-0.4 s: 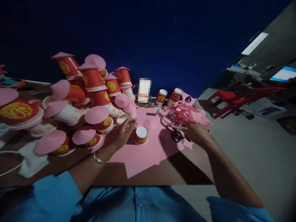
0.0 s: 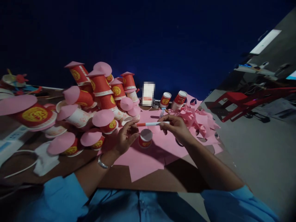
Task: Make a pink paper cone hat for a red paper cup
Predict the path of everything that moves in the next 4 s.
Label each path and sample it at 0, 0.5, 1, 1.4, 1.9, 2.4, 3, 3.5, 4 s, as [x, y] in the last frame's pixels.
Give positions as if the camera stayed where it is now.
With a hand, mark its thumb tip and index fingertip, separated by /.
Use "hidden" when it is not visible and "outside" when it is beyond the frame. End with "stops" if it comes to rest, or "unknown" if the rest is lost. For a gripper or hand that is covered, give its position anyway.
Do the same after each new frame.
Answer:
red paper cup with yellow emblem: [146, 139] [146, 139] [146, 139] [146, 139] [149, 135] [159, 122] [139, 128] [137, 127] [141, 127]
white marker pen: [156, 123] [156, 128] [190, 113] [155, 124] [155, 123] [170, 111] [162, 118] [149, 127] [159, 124]
red marker cap: [141, 125] [139, 132] [130, 124] [137, 127] [139, 131] hidden hidden hidden hidden
left hand: [139, 131]/[138, 122] [141, 133]/[141, 132] [133, 127]/[134, 128] [137, 128]/[139, 126] [135, 134]/[140, 131] [134, 139]/[142, 131] [142, 139]/[139, 123] [142, 136]/[136, 122] [146, 136]/[141, 125]
right hand: [159, 124]/[159, 124] [155, 128]/[149, 130] [188, 112]/[181, 120] [145, 137]/[147, 124] [146, 138]/[148, 124] [157, 124]/[164, 111] [155, 126]/[155, 121] [149, 139]/[146, 133] [148, 141]/[152, 124]

